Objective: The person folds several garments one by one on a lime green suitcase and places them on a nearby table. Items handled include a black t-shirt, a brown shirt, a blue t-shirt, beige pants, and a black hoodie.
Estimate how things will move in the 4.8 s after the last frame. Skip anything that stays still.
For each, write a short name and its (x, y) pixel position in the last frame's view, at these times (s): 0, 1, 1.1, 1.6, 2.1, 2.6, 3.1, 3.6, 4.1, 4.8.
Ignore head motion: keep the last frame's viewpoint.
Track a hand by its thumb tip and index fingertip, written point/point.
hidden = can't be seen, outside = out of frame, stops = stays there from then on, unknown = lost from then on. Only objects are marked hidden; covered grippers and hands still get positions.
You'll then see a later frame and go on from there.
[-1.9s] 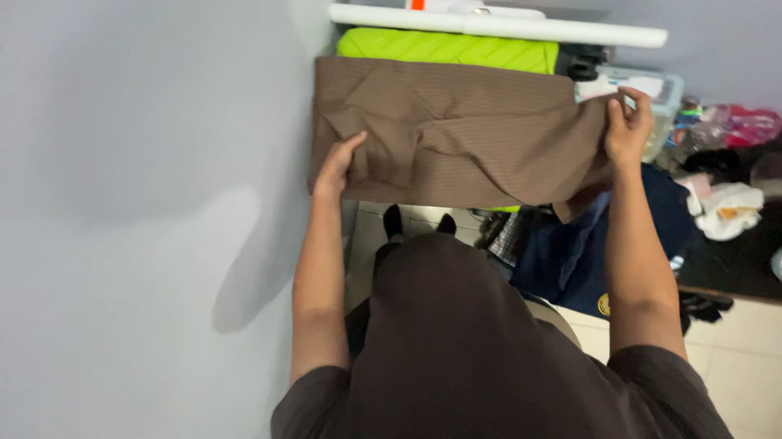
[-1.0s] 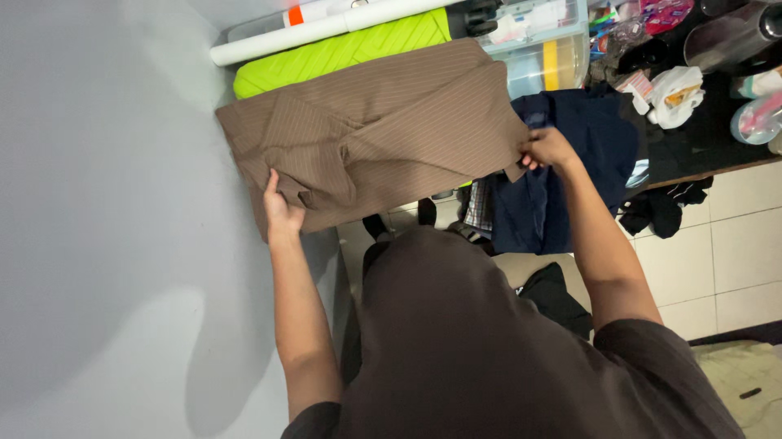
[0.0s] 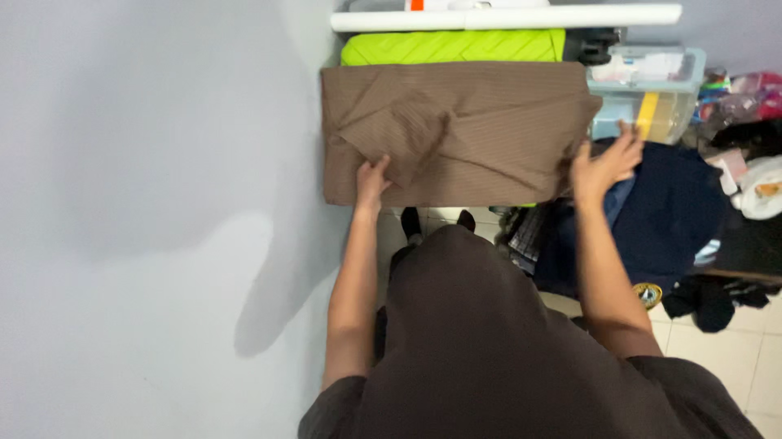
brown striped shirt: (455, 134) (464, 144) (465, 146) (462, 150) (456, 140) (456, 137) (459, 159) (507, 149) (467, 145) (492, 139)
left hand: (386, 153)/(383, 152) (361, 155)/(342, 143) (358, 157)/(345, 149) (348, 154)/(325, 145) (337, 153)/(325, 145) (329, 161)/(328, 145) (428, 157)/(398, 120) (504, 161)/(503, 129) (540, 165)/(546, 133) (458, 97)/(448, 62)
right hand: (585, 144)/(623, 122) (395, 155)/(407, 118) (395, 157)/(407, 120) (392, 158)/(401, 121) (387, 157)/(391, 122) (375, 152)/(377, 119) (432, 141)/(419, 122) (538, 143)/(524, 122) (547, 163)/(534, 146) (526, 201)/(519, 197)

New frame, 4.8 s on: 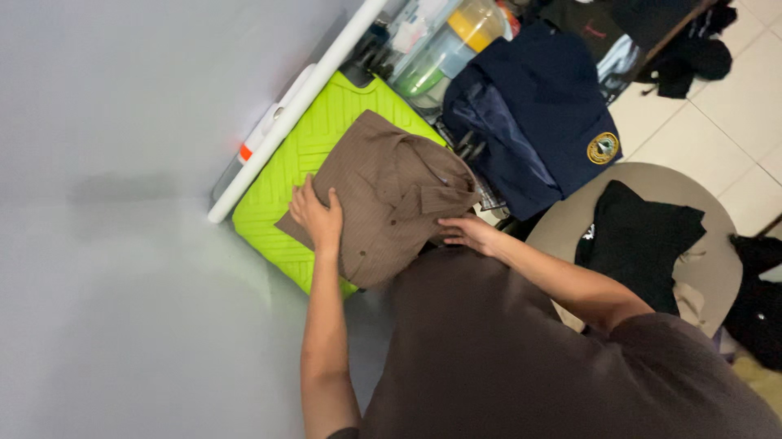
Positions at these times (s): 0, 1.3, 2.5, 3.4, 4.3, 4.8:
brown striped shirt: (381, 198) (381, 190) (598, 126) (756, 69) (569, 26) (586, 17)
left hand: (332, 191)/(306, 175) (317, 176)/(303, 173) (569, 184)/(536, 137) (722, 94)/(709, 54) (577, 91)/(554, 80) (604, 55)/(607, 4)
right hand: (442, 220)/(438, 217) (420, 221)/(414, 208) (665, 140)/(637, 107) outside/(772, 60) (612, 53)/(620, 40) (629, 92)/(621, 93)

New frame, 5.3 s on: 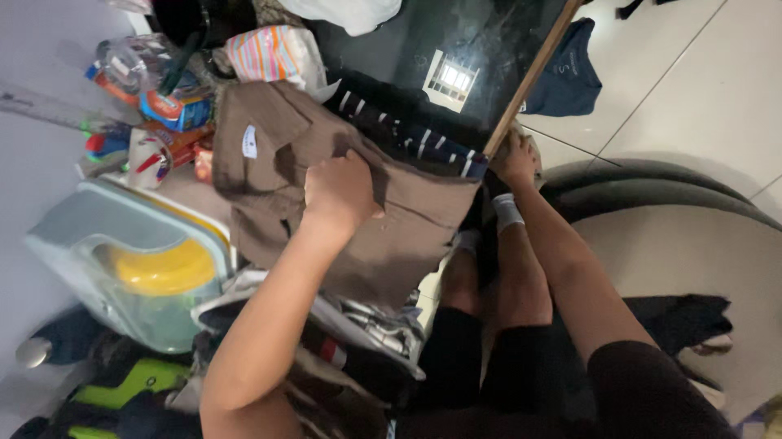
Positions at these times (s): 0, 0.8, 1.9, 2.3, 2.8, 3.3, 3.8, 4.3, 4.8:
brown striped shirt: (336, 201) (349, 203) (354, 198) (337, 202) (315, 237) outside stops
beige pants: (525, 144) hidden hidden (523, 198) (500, 224) (520, 342) outside outside outside
blue printed t-shirt: (565, 76) (565, 76) (546, 140) (540, 161) outside hidden hidden hidden hidden
left hand: (380, 215)/(347, 169) (388, 203)/(382, 185) (392, 196)/(391, 185) (386, 191)/(385, 185) (400, 220)/(372, 182) outside/(399, 436) outside outside outside
right hand: (493, 162)/(512, 130) (524, 107)/(539, 91) (488, 93)/(488, 85) (508, 146)/(503, 142) (517, 264)/(508, 260) outside outside outside outside

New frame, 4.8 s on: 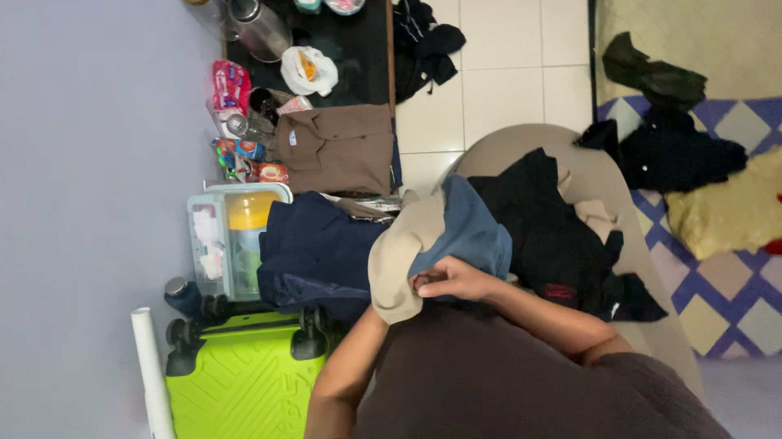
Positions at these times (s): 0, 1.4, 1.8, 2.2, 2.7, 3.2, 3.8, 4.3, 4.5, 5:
beige pants: (403, 254) (560, 303) (572, 271) (587, 231) (665, 285) (648, 270) (648, 270) (648, 270) (648, 270) hidden
blue printed t-shirt: (470, 232) (616, 394) (692, 359) outside outside (724, 302) (594, 287) (520, 307) (464, 315) (443, 377)
left hand: (426, 264)/(409, 221) (640, 341)/(649, 312) (655, 299)/(657, 272) (682, 272)/(681, 252) (694, 362)/(711, 316) (647, 334)/(646, 284) (517, 300)/(504, 274) (468, 318)/(455, 302) (414, 325)/(397, 320) (412, 385)/(398, 380)
right hand: (421, 293)/(409, 284) (637, 372)/(641, 360) (765, 367)/(753, 355) outside outside (756, 307)/(732, 270) (598, 282)/(571, 239) (510, 291)/(486, 250) (517, 363)/(476, 312) (440, 313)/(424, 311)

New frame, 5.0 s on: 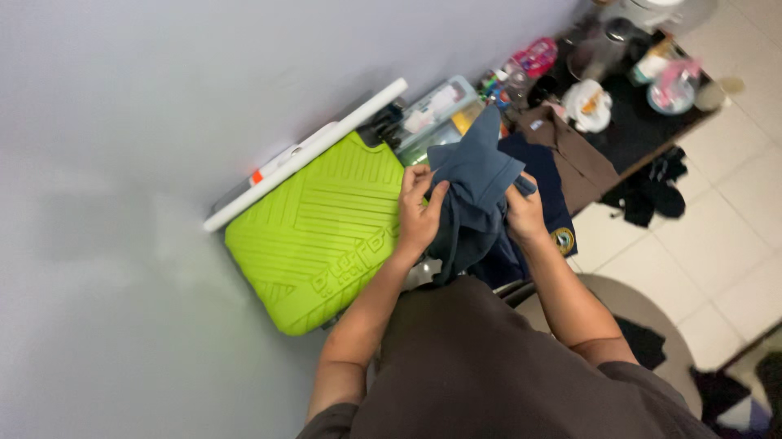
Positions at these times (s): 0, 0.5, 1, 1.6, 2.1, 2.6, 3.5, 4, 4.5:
blue printed t-shirt: (470, 195) (412, 204) (416, 238) (328, 266) (306, 259) (298, 257) (348, 291) (340, 270) (343, 227)
left hand: (447, 183)/(440, 176) (345, 229)/(356, 214) (329, 340)/(341, 336) (305, 240)/(311, 241) (235, 247)/(238, 237) (178, 259)/(187, 247) (255, 336)/(248, 284) (236, 296)/(228, 258) (237, 222)/(225, 211)
right hand: (502, 178)/(492, 172) (502, 131)/(461, 152) (438, 163)/(435, 155) (341, 274)/(327, 192) (370, 213)/(368, 209) (395, 199)/(389, 190) (467, 238)/(461, 231) (451, 216)/(452, 207) (397, 146)/(400, 137)

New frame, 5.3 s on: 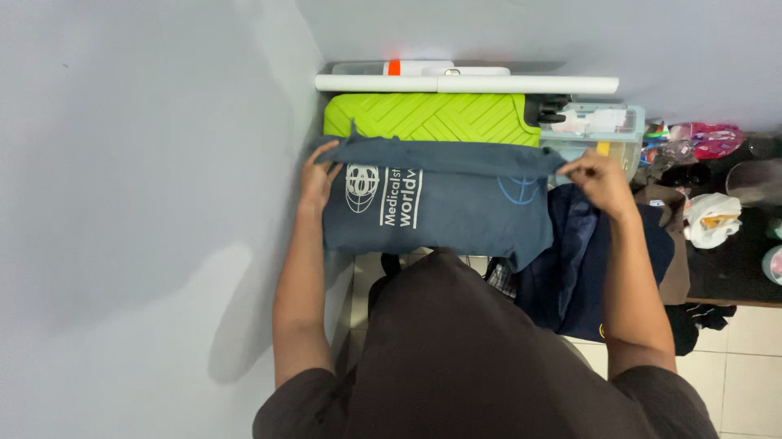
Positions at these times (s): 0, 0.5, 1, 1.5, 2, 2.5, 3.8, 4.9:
blue printed t-shirt: (437, 198) (414, 211) (427, 214) (417, 213) (423, 206) (437, 214) (422, 183) (462, 158)
left hand: (329, 164)/(334, 142) (304, 185)/(314, 174) (326, 197)/(320, 176) (318, 210)/(307, 196) (346, 261)/(331, 247) (344, 270)/(340, 264) (338, 196)/(312, 167) (382, 161)/(369, 131)
right hand: (570, 178)/(561, 170) (464, 189)/(461, 184) (382, 208)/(368, 190) (406, 225)/(403, 207) (495, 275)/(499, 270) (511, 277)/(506, 280) (376, 193)/(374, 170) (402, 175)/(408, 144)

